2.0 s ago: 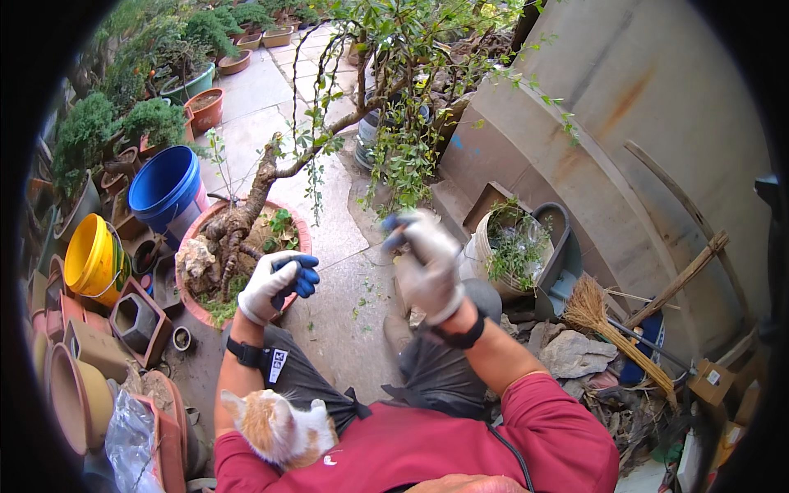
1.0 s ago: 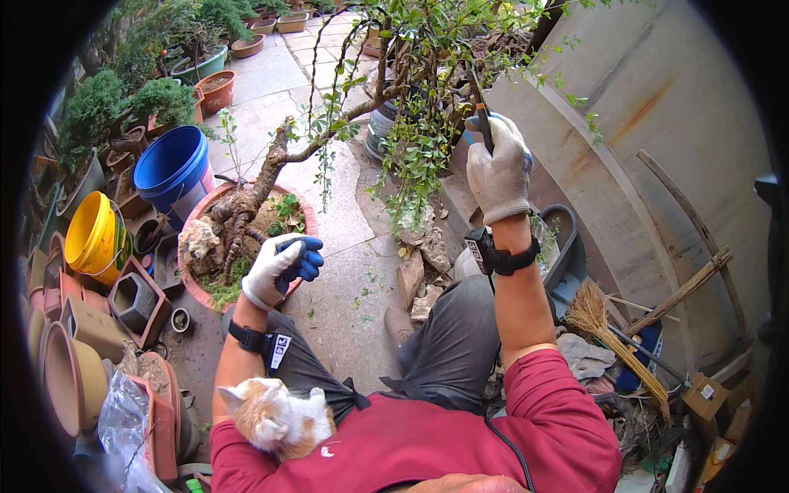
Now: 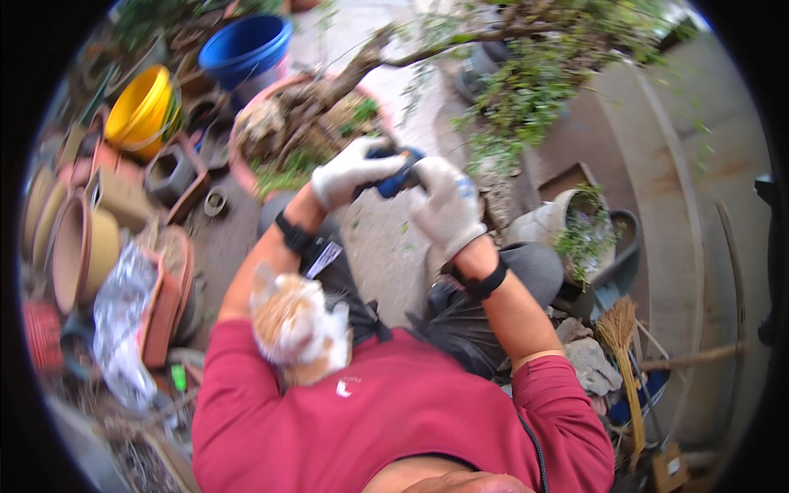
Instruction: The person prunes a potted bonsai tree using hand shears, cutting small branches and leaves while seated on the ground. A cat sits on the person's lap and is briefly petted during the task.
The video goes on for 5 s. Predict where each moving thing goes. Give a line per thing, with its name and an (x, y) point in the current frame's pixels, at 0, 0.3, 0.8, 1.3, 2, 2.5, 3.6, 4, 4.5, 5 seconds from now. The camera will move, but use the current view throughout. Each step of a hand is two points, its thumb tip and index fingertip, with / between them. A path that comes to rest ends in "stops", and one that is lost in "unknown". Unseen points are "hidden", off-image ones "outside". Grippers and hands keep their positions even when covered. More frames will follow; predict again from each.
black and orange cutting pliers: (399, 170) (394, 151) (348, 172) (355, 163) (355, 163) (355, 163) (355, 163) (355, 163) (355, 163) hidden
left hand: (405, 162)/(412, 165) (315, 101)/(332, 104) (299, 109)/(316, 108) (306, 108)/(320, 110) (309, 108)/(323, 113) (306, 110)/(322, 112) (285, 131)/(308, 126) (303, 114)/(319, 109) (255, 127)/(276, 118) (375, 173)/(374, 167)
right hand: (416, 187)/(413, 177) (390, 170)/(393, 176) (346, 176)/(359, 174) (696, 136)/(725, 136) (561, 141)/(565, 132) (555, 142)/(563, 132) (462, 266)/(454, 236) (511, 244)/(521, 225) (398, 189)/(402, 185) (370, 156)/(375, 150)

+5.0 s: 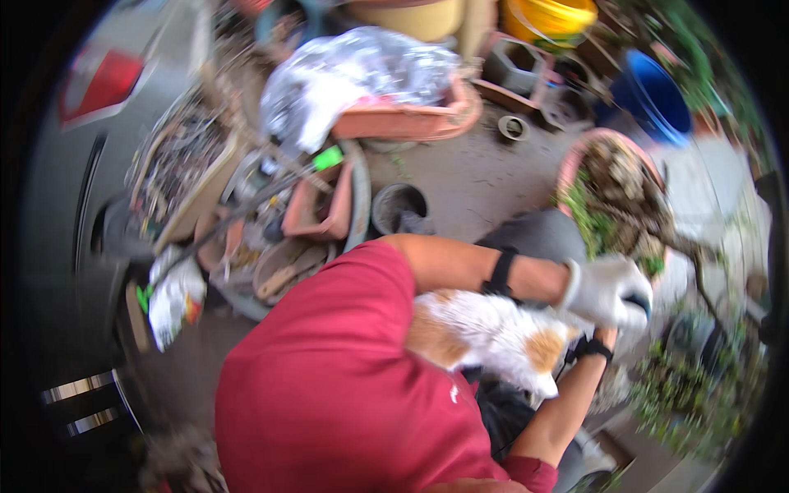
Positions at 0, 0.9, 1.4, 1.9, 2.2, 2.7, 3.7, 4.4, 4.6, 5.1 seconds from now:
black and orange cutting pliers: hidden hidden hidden hidden (636, 331) (612, 346) outside outside outside outside
left hand: (636, 325)/(637, 317) (629, 366)/(629, 353) (623, 361)/(625, 354) (644, 329)/(643, 309) (644, 321)/(641, 310) (624, 332)/(619, 329) (567, 348)/(575, 352) (546, 365)/(551, 373) (541, 380)/(546, 382) (551, 384)/(553, 386)
right hand: (611, 269)/(616, 269) (627, 320)/(633, 314) (640, 335)/(646, 328) (644, 339)/(658, 327) (623, 327)/(636, 318) (594, 345)/(622, 341) outside outside outside outside

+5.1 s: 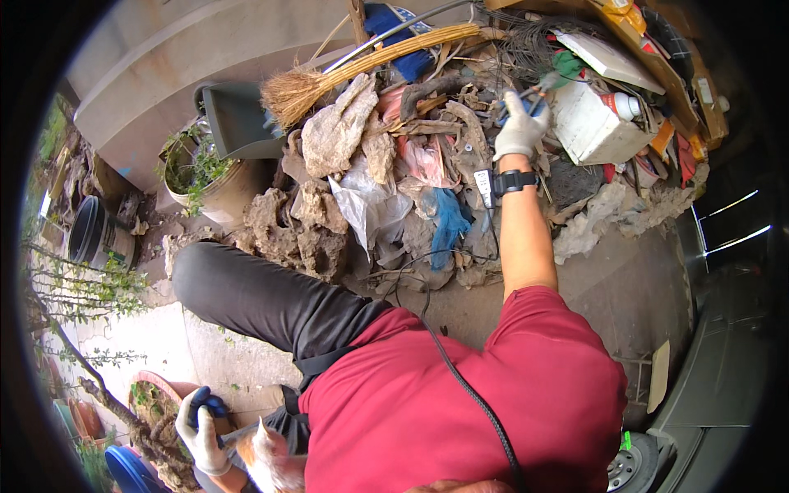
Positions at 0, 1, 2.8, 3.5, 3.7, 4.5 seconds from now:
black and orange cutting pliers: (534, 95) (447, 86) (300, 284) (400, 99) (403, 83) (406, 65)
thin dark wire: hidden hidden (230, 274) (231, 198) (228, 200) (221, 204)
left hand: (205, 408)/(206, 391) (208, 409)/(207, 391) (179, 292)/(199, 281) (166, 294)/(185, 284) (168, 296)/(187, 287) (161, 303)/(180, 293)
right hand: (508, 93)/(528, 90) (458, 67)/(440, 67) (313, 279)/(292, 288) (385, 111)/(381, 93) (388, 94)/(388, 74) (392, 74)/(388, 88)

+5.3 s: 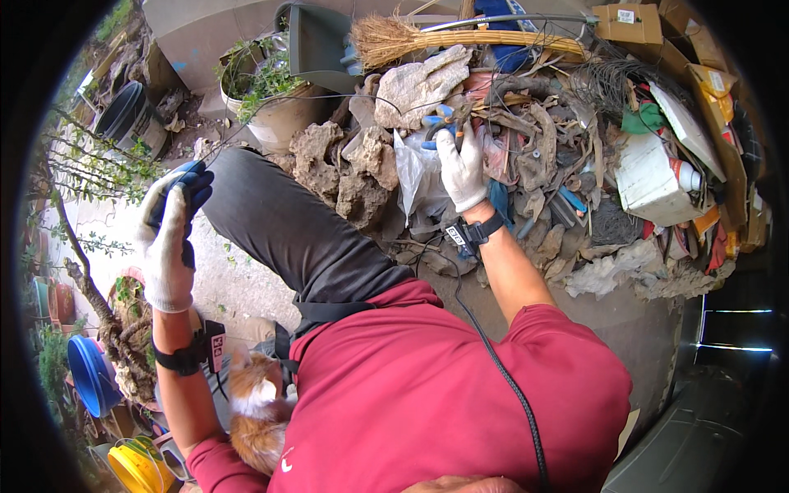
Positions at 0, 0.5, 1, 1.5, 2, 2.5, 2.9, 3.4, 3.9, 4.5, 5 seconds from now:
black and orange cutting pliers: (457, 124) (462, 125) (465, 122) (469, 120) (387, 129) (234, 173) (159, 258) (161, 298) (160, 346) stops
thin dark wire: (277, 102) (277, 102) (275, 103) (275, 104) (171, 135) (186, 222) (202, 271) (219, 312) (175, 309) (187, 273) (198, 268)
left hand: (173, 191)/(192, 168) (172, 194)/(190, 171) (172, 194)/(191, 173) (174, 194)/(194, 174) (161, 203)/(182, 184) (135, 265)/(160, 252) (166, 322)/(181, 320) (219, 330)/(225, 332) (175, 322)/(190, 326) (182, 284)/(193, 294) (196, 287)/(205, 295)
right hand: (443, 131)/(437, 122) (448, 125)/(443, 113) (451, 122)/(447, 109) (456, 117)/(450, 107) (446, 115)/(425, 130) (254, 140)/(237, 182) (163, 261)/(169, 275) (173, 305)/(176, 290) (116, 293)/(129, 284) (186, 251)/(194, 266) (192, 244)/(194, 247)

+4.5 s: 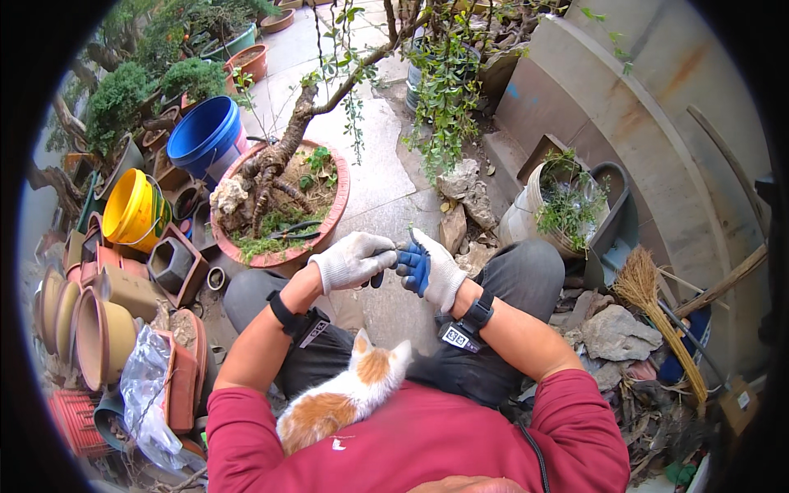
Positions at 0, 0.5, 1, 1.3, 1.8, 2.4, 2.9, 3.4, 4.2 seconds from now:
thin dark wire: (398, 250) (406, 258) (415, 244) (413, 241) (378, 193) (374, 180) (452, 129) hidden hidden
left hand: (395, 258)/(387, 270) (397, 272)/(389, 280) (385, 268)/(381, 281) (379, 269)/(381, 270) (350, 179)/(367, 177) (337, 154)/(359, 164) (407, 96)/(421, 117) (323, 124)/(337, 142) (358, 298)/(363, 297)
right hand: (411, 233)/(401, 248) (419, 236)/(416, 238) (493, 181)/(483, 173) (487, 166)/(470, 150) (363, 234)/(354, 225) (397, 207)/(390, 193) (502, 170)/(488, 141) (525, 146)/(516, 129) (541, 146)/(538, 132)

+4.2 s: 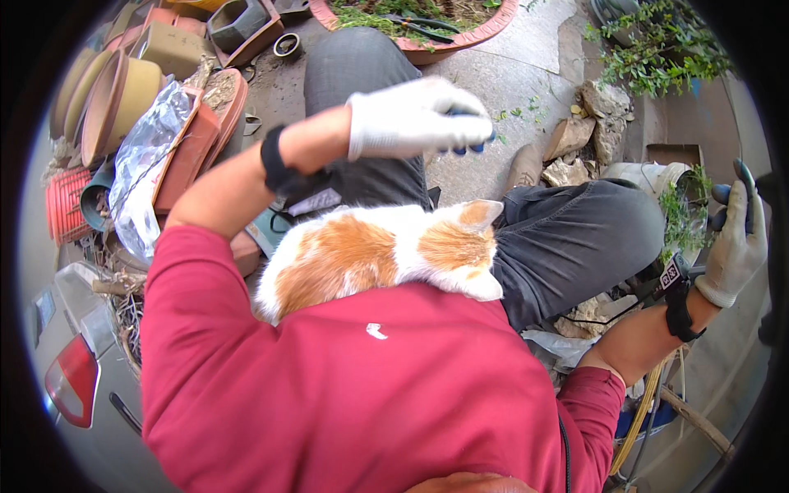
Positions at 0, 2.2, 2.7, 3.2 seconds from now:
right hand: (736, 182)/(737, 167) (770, 245)/(771, 227) (762, 229)/(763, 213) (759, 225)/(760, 208)

